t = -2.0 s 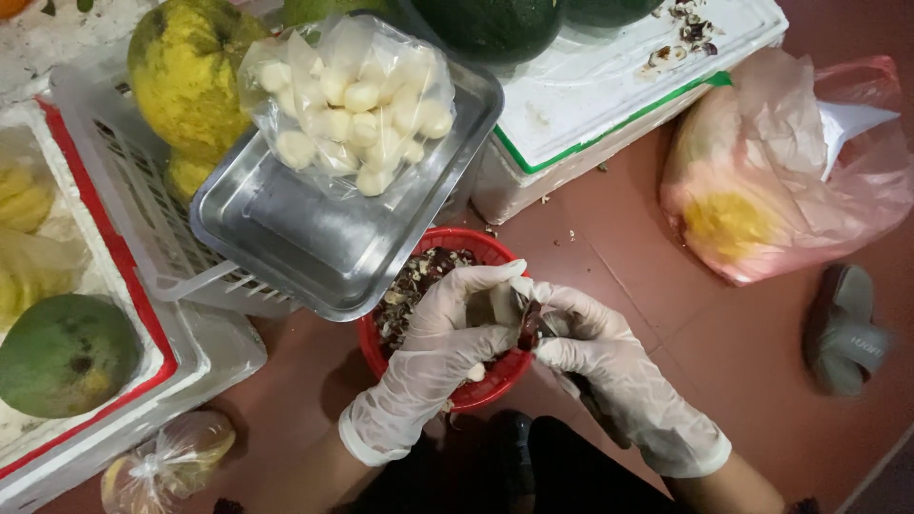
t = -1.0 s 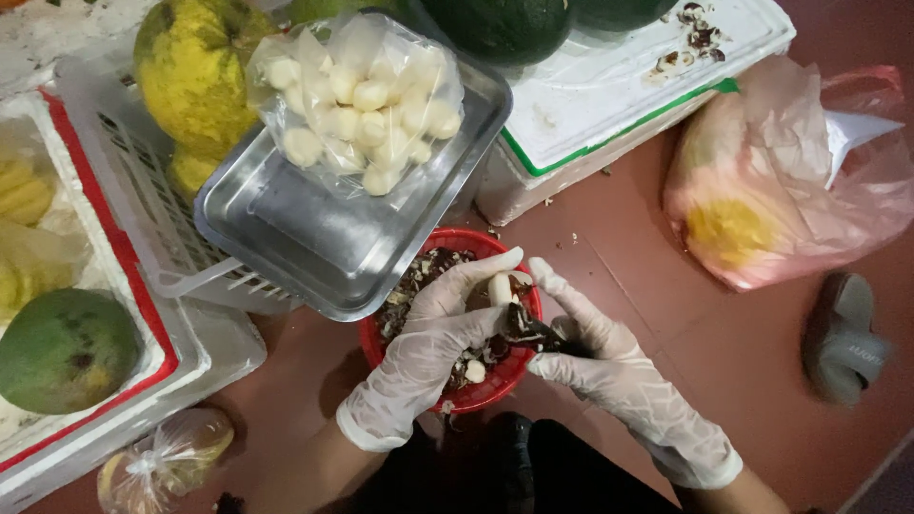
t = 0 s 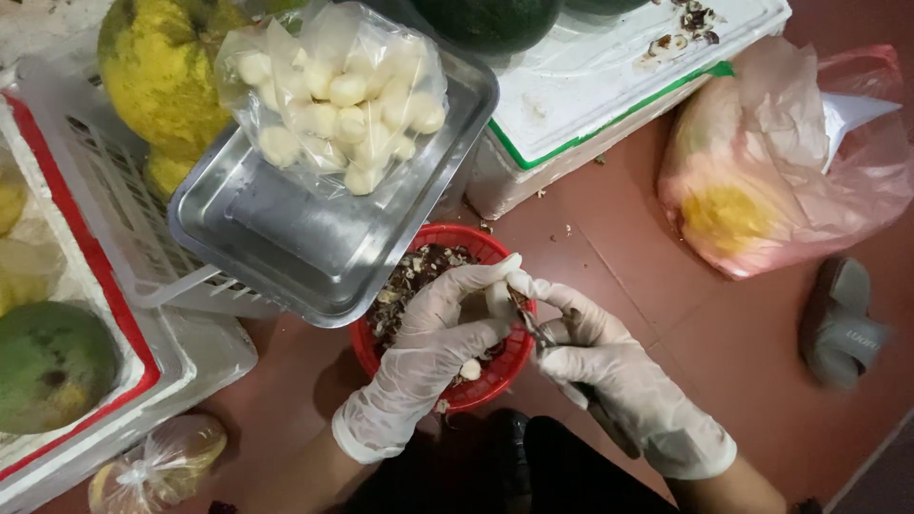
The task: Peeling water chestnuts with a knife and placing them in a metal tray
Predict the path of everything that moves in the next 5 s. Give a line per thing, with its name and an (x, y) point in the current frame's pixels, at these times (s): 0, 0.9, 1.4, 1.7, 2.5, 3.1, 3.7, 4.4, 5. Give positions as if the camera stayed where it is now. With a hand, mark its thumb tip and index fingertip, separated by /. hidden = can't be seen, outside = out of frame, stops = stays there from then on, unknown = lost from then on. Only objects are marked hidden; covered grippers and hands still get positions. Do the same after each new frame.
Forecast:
left hand: (511, 328)/(514, 263) (511, 321)/(505, 247) (497, 315)/(493, 252) (499, 315)/(493, 257) (497, 300)/(506, 263) (495, 301)/(499, 266) (500, 317)/(490, 263) (504, 298)/(518, 271) (502, 320)/(498, 264)
right hand: (539, 364)/(523, 288) (548, 344)/(529, 284) (531, 347)/(517, 277) (521, 352)/(511, 274) (536, 353)/(514, 280) (519, 365)/(520, 285) (522, 346)/(505, 275) (524, 377)/(518, 276) (522, 352)/(505, 275)

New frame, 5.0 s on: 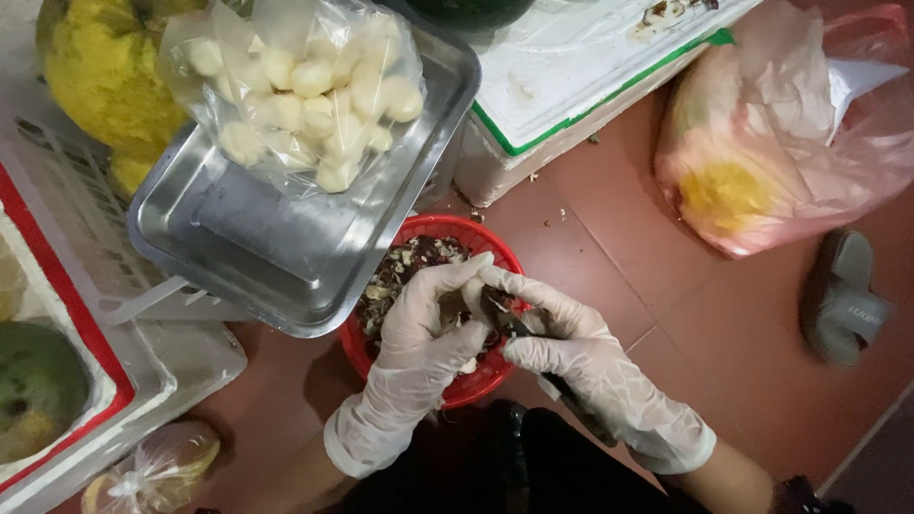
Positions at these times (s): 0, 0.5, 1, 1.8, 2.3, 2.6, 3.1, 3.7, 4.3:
peeling knife: (546, 366) (552, 376) (545, 374) (556, 372) stops
left hand: (486, 324)/(482, 262) (485, 330)/(480, 263) (484, 328)/(474, 267) (479, 322)/(485, 253) (485, 325)/(480, 256) (492, 319)/(489, 256) (484, 329)/(484, 260) (501, 313)/(490, 304) (483, 310)/(479, 259)
right hand: (508, 358)/(489, 274) (513, 364)/(493, 274) (503, 359)/(486, 276) (514, 368)/(491, 274) (515, 356)/(496, 282) (538, 343)/(488, 270) (508, 361)/(497, 276) (548, 332)/(495, 276) (517, 367)/(504, 285)

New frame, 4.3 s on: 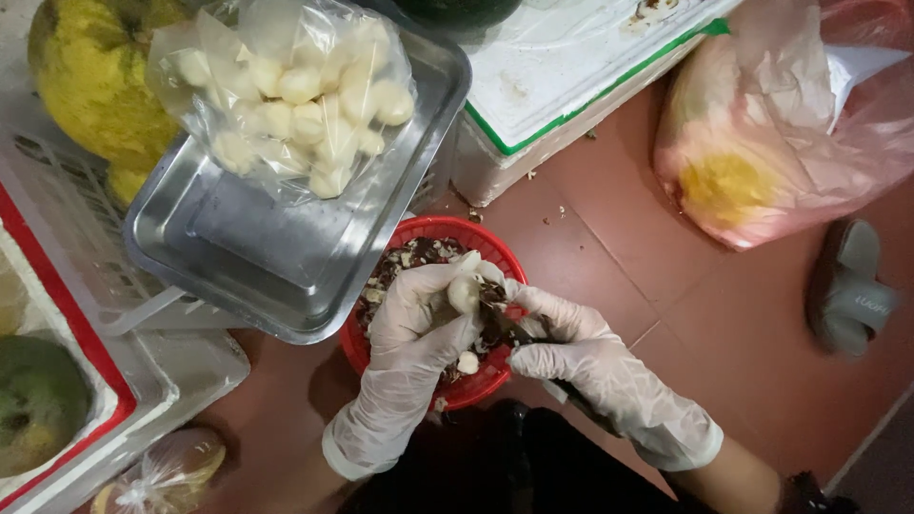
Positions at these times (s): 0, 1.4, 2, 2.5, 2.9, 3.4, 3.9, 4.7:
peeling knife: (554, 371) (553, 371) (575, 374) (553, 363) (550, 372) (569, 364) (555, 372) (548, 372)
white peeled water chestnut: (464, 293) (477, 292) (478, 293) (465, 285) (465, 290) (468, 288) (465, 291) (426, 280)
left hand: (477, 312)/(473, 260) (472, 326)/(479, 257) (482, 320)/(480, 257) (466, 311)/(475, 248) (474, 314)/(467, 253) (465, 311)/(469, 257) (472, 319)/(468, 256) (399, 296)/(448, 236)
right hand: (514, 368)/(500, 285) (515, 371)/(498, 291) (536, 355)/(500, 285) (518, 367)/(506, 286) (515, 354)/(503, 288) (544, 337)/(498, 271) (514, 355)/(501, 286) (498, 361)/(487, 316)

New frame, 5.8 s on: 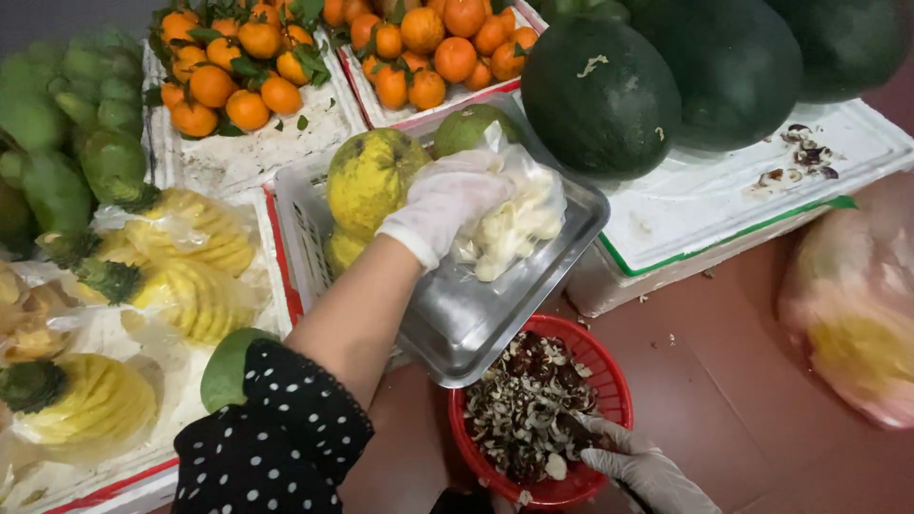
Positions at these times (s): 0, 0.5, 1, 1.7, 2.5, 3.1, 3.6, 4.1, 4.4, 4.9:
peeling knife: (607, 460) (609, 456) (610, 458) (663, 397) (593, 144) (610, 172) (724, 257) (680, 500) outside (689, 512)
clear plastic bag of peeled water chestnuts: (511, 208) (517, 207) (497, 208) (485, 203) (483, 188) (485, 208) (478, 218) stops
left hand: (521, 156)/(491, 187) (508, 185)/(507, 195) (467, 128)/(475, 149) (416, 197)/(421, 201) (389, 148)/(387, 117) (405, 189)/(393, 133) (368, 239)/(342, 178) (514, 439)/(518, 439) (529, 372)/(528, 387) (551, 385)/(544, 375)
right hand: (582, 454)/(575, 423) (586, 454)/(580, 422) (587, 452)/(580, 422) (607, 345)/(638, 269) (567, 106)/(583, 26) (555, 136)/(595, 41) (661, 189)/(703, 101) (646, 440)/(637, 431) (660, 458)/(636, 440) (672, 472)/(643, 434)

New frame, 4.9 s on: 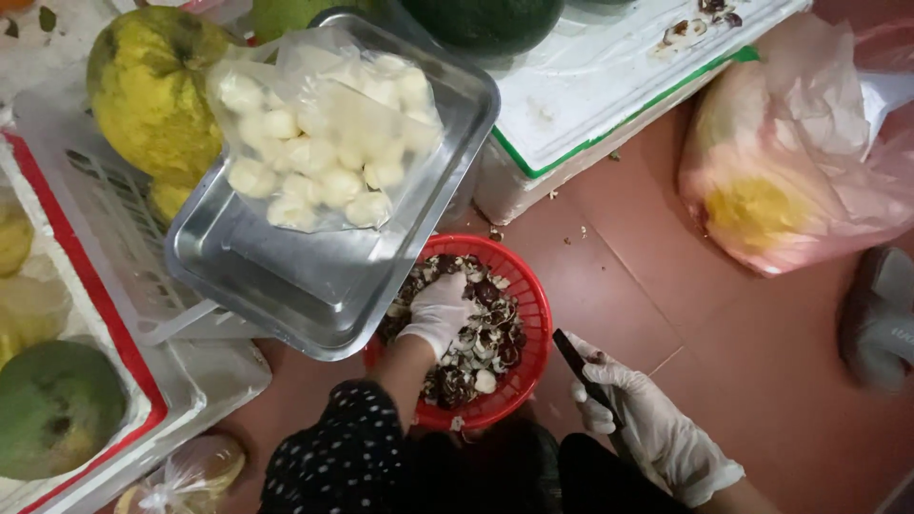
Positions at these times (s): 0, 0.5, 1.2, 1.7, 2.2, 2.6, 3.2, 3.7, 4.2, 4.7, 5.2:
peeling knife: (606, 403) (601, 401) (608, 401) (644, 480) (622, 454) (612, 457) (607, 453) (610, 447) (603, 434) (602, 418) (615, 463)
dark brown water chestnut: hidden hidden (492, 303) (493, 378) (477, 394) (481, 394) (488, 381) (490, 374) (492, 368) (491, 371) (494, 360)
left hand: (469, 303)/(461, 294) (454, 309)/(460, 291) (474, 312)/(495, 271) (466, 401)/(503, 324) (458, 420)/(494, 335) (445, 398)/(512, 335) (457, 374)/(517, 333) (463, 368)/(515, 328) (469, 360)/(513, 321) (468, 368)/(505, 317) (470, 378)/(498, 298)
right hand: (587, 372)/(560, 337) (580, 368)/(554, 332) (565, 371)/(546, 290) (561, 479)/(525, 349) (549, 457)/(520, 360) (547, 462)/(514, 350) (560, 464)/(518, 334) (542, 452)/(517, 345) (549, 438)/(520, 342) (539, 420)/(519, 343) (578, 401)/(546, 338)

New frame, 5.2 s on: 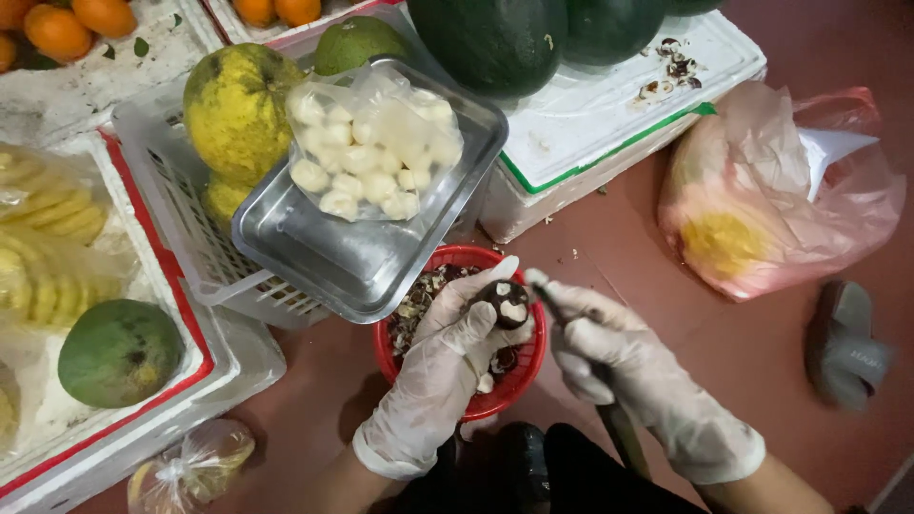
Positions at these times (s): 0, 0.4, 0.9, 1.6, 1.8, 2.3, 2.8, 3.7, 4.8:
peeling knife: (597, 383) (588, 371) (589, 367) (587, 366) (591, 378) (582, 366) (585, 357) stops
left hand: (487, 308)/(507, 263) (479, 300)/(508, 263) (488, 304)/(515, 275) (493, 315)/(499, 275) (489, 314)/(508, 267) (492, 304)/(499, 261) (493, 318)/(500, 263) (476, 295)/(517, 299) (491, 306)/(522, 289)
right hand: (569, 335)/(545, 290) (542, 367)/(525, 276) (545, 371)/(523, 301) (538, 352)/(520, 296) (554, 348)/(523, 302) (536, 365)/(519, 275) (543, 360)/(525, 297) (553, 366)/(527, 311) (560, 359)/(546, 304)

